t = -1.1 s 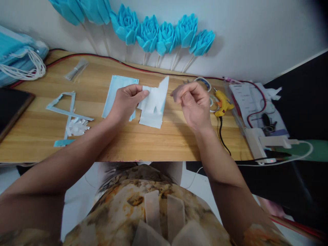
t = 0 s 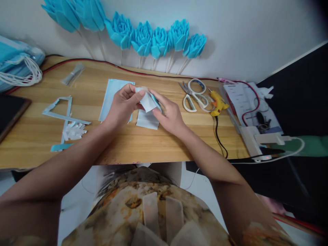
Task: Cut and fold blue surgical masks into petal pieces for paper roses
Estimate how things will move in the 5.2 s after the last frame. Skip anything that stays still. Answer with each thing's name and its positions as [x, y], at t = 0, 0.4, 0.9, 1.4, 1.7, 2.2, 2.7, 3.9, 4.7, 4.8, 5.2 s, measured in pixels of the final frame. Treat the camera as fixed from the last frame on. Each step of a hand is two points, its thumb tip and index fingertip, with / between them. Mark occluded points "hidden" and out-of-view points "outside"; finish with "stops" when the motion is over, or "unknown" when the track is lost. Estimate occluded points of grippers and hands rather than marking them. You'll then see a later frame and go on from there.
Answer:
white folded mask piece: [148, 100] [157, 97] [157, 101] [157, 101] [154, 104] [140, 97] [133, 88] [124, 82] [126, 83] [126, 83] [134, 90]
white-handled scissors: [192, 97] [192, 97] [192, 97] [192, 97] [192, 97] [190, 96] [200, 80] [163, 110] stops
left hand: [147, 88]/[138, 95] [144, 87]/[134, 93] [154, 101]/[145, 96] [154, 103]/[147, 95] [157, 106]/[153, 103] [144, 90]/[140, 90] [134, 81]/[129, 80] [127, 73]/[134, 69] [132, 76]/[133, 74] [134, 78]/[134, 75] [141, 88]/[136, 90]
right hand: [149, 107]/[145, 91] [167, 85]/[157, 90] [166, 88]/[157, 94] [166, 88]/[161, 96] [167, 86]/[164, 87] [189, 100]/[193, 94] [193, 80]/[193, 72] [169, 101]/[145, 115] [166, 103]/[147, 113] [166, 104]/[147, 113] [164, 106]/[149, 113]

